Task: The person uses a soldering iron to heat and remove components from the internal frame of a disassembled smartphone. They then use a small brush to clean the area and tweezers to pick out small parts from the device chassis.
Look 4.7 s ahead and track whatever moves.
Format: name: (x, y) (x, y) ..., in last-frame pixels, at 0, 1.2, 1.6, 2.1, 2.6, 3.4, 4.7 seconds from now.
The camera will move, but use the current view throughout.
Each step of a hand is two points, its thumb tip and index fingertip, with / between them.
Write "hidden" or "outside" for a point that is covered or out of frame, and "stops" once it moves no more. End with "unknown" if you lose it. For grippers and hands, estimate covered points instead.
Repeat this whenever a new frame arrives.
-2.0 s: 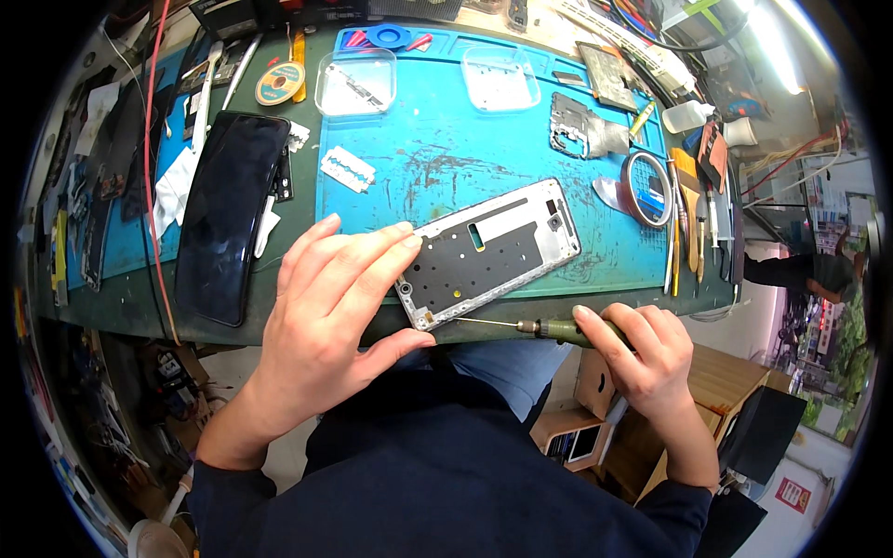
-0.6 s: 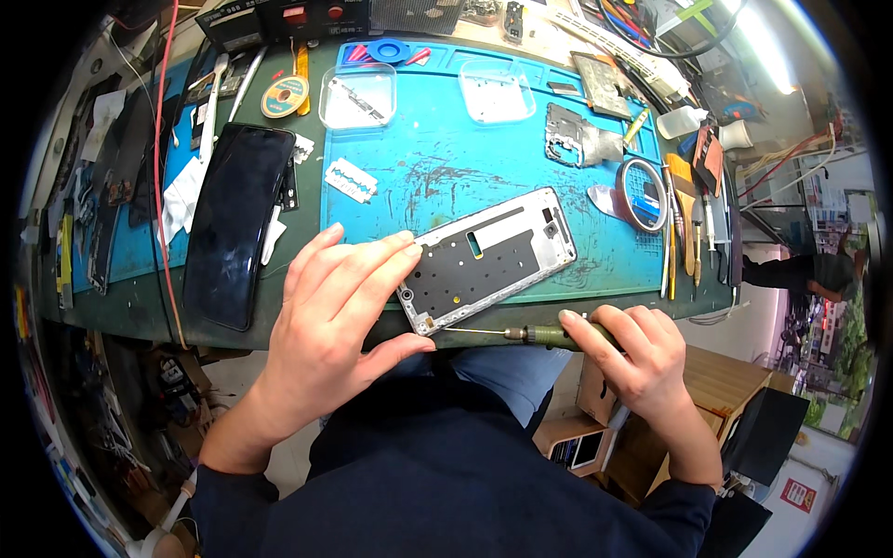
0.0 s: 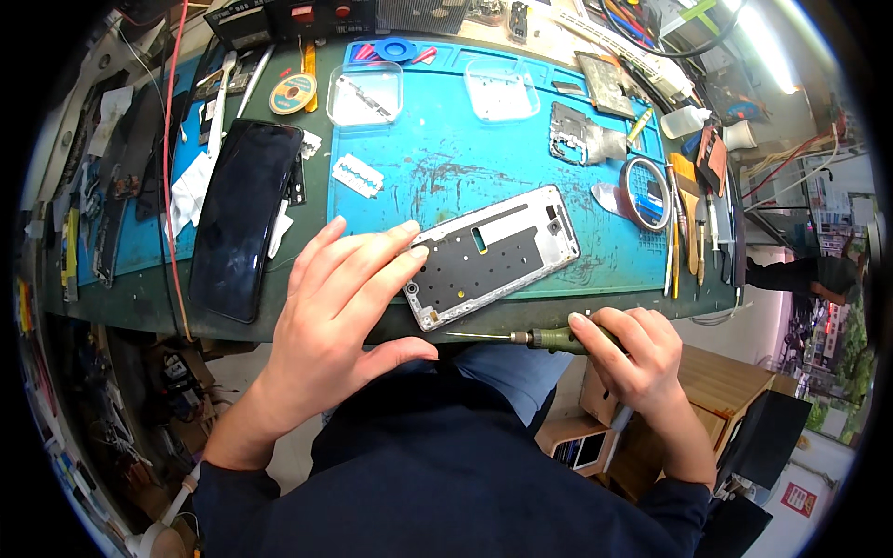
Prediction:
silver and black smartphone frame: (491, 257) (489, 252) (485, 255) (473, 201) (459, 270) (450, 274) (440, 288)
green rotary tool with thin metal tip: (564, 340) (638, 283) (664, 255) (671, 279) (639, 312) (617, 322) (618, 310)
left hand: (429, 350)/(416, 254) (426, 377)/(391, 302) (409, 343)/(385, 233) (445, 240)/(388, 170) (405, 283)/(368, 212) (394, 290)/(340, 210) (440, 254)/(436, 190)
right hand: (596, 350)/(567, 317) (646, 320)/(654, 263) (673, 293)/(677, 232) (668, 311)/(685, 260) (662, 341)/(651, 298) (635, 350)/(635, 308) (621, 335)/(632, 295)

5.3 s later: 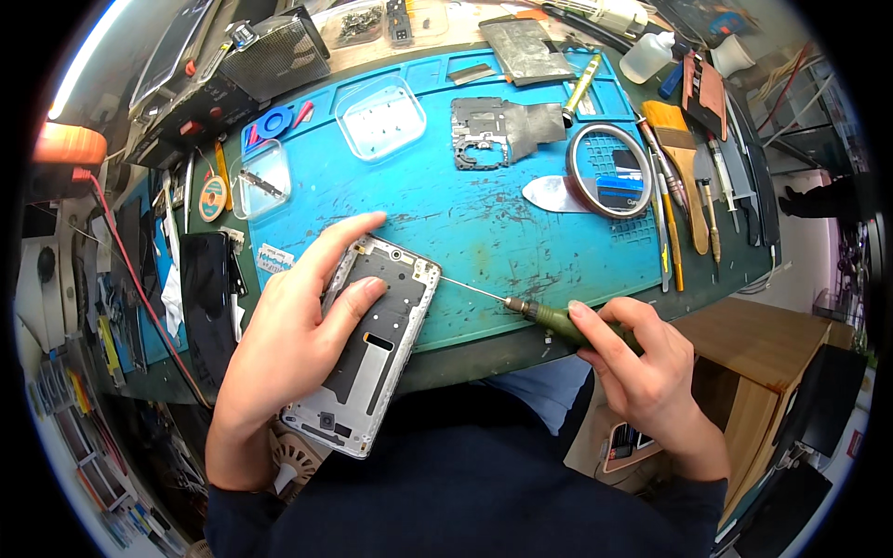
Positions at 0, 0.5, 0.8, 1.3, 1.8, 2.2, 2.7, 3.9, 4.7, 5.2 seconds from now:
green rotary tool with thin metal tip: (562, 322) (559, 324) (559, 327) (556, 337) (550, 349) (548, 355) (543, 370) (528, 396) (527, 408) (543, 351)
left hand: (371, 285)/(375, 226) (370, 282)/(377, 228) (372, 283)/(379, 227) (373, 283)/(379, 227) (373, 281)/(379, 224) (374, 280)/(379, 225) (375, 279)/(383, 225) (378, 274)/(384, 222) (385, 273)/(389, 223) (376, 270)/(386, 221)
right hand: (586, 349)/(571, 311) (591, 349)/(567, 314) (597, 351)/(567, 317) (597, 358)/(563, 325) (592, 369)/(555, 338) (588, 373)/(553, 346) (583, 388)/(545, 361) (568, 405)/(530, 389) (560, 415)/(530, 401) (554, 382)/(552, 343)

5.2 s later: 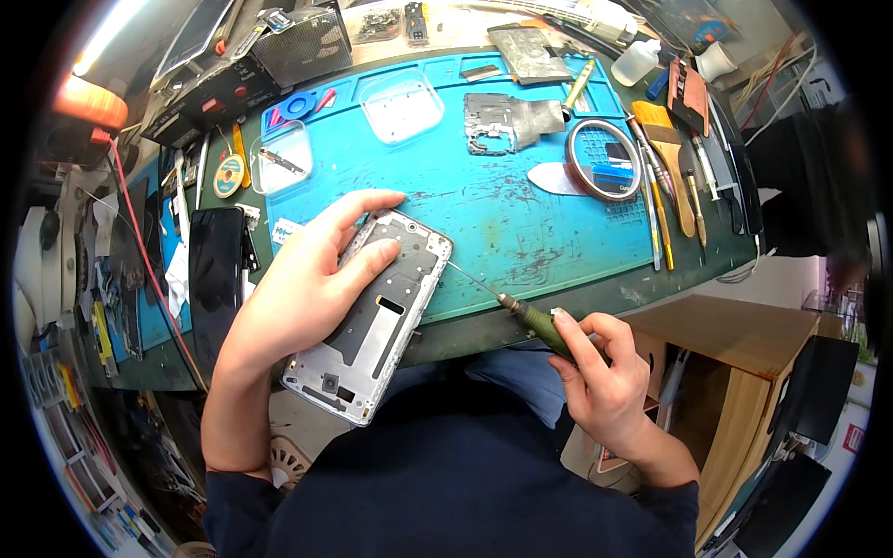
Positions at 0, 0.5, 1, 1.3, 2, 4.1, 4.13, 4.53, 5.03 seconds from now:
green rotary tool with thin metal tip: (546, 329) (540, 332) (539, 335) (535, 338) (536, 343) (513, 382) stops
right hand: (556, 362)/(555, 318) (554, 366)/(551, 321) (551, 369)/(549, 325) (546, 372)/(544, 326) (545, 377)/(543, 333) (525, 401)/(517, 371) (524, 401)/(517, 371) (523, 399)/(517, 368) (518, 403)/(512, 374)

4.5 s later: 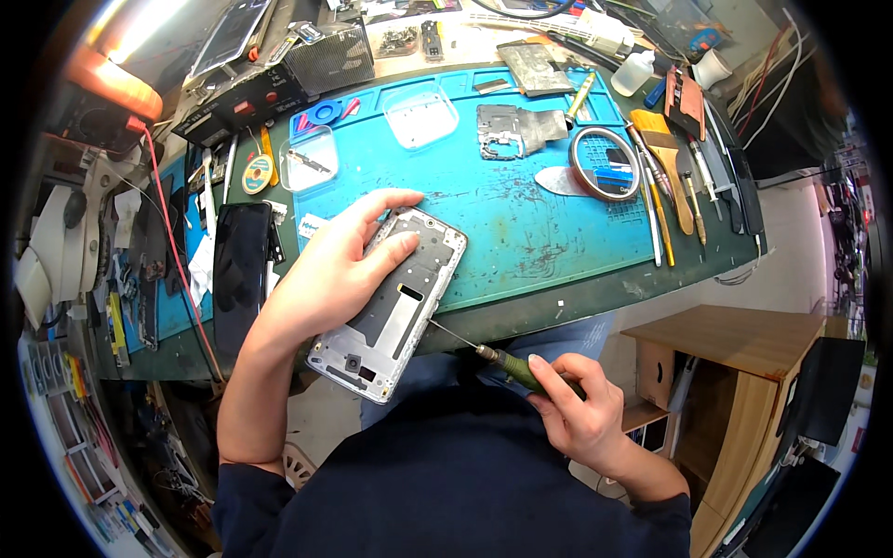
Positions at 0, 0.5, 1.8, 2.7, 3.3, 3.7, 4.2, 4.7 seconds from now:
silver and black smartphone frame: (391, 306) (391, 304) (391, 303) (410, 273) stops
green rotary tool with thin metal tip: (525, 372) (521, 378) (511, 384) (584, 341) (544, 407) (575, 437) (584, 368) (611, 364)
left hand: (411, 239)/(419, 204) (417, 239)/(417, 208) (416, 235)/(423, 200) (441, 225)/(431, 191) (438, 392)/(434, 381) (271, 396)/(274, 400) (351, 430)/(339, 422) (443, 291)/(459, 240)
right hand: (533, 395)/(527, 361) (528, 399)/(522, 367) (514, 407)/(510, 375) (572, 365)/(595, 323) (554, 425)/(549, 396) (569, 453)/(568, 418) (575, 391)/(592, 354) (594, 383)/(616, 346)

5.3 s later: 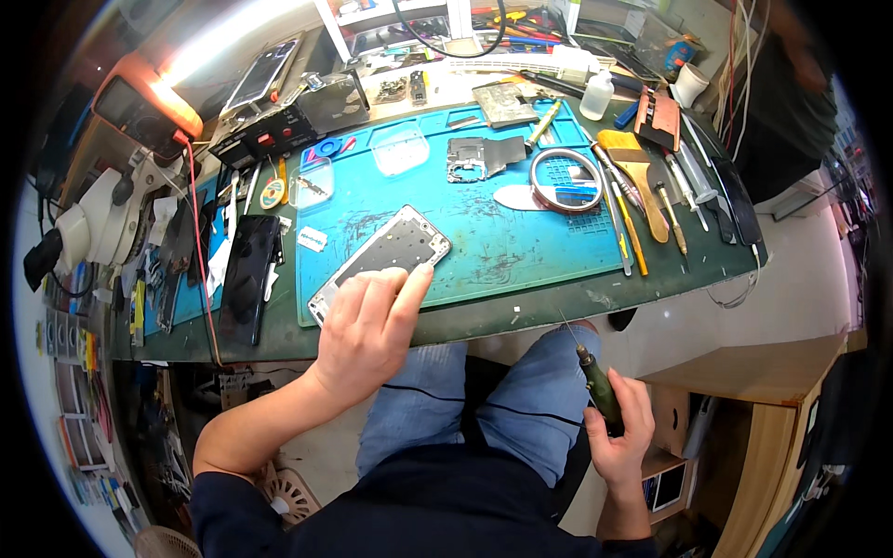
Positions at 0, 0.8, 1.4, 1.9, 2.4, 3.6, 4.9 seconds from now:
green rotary tool with thin metal tip: (600, 386) (522, 378) (514, 375) (510, 377) (497, 392) (479, 406) (481, 405)
left hand: (400, 304)/(424, 265) (381, 366)/(301, 292) (392, 362)/(305, 300) (395, 363)/(306, 303) (396, 368)/(301, 303) (392, 362)/(305, 301) (392, 363)/(303, 294)
right hand: (584, 411)/(606, 372) (527, 405)/(522, 369) (529, 402)/(512, 367) (529, 405)/(508, 369) (516, 415)/(492, 385) (504, 426)/(477, 398) (496, 426)/(475, 396)

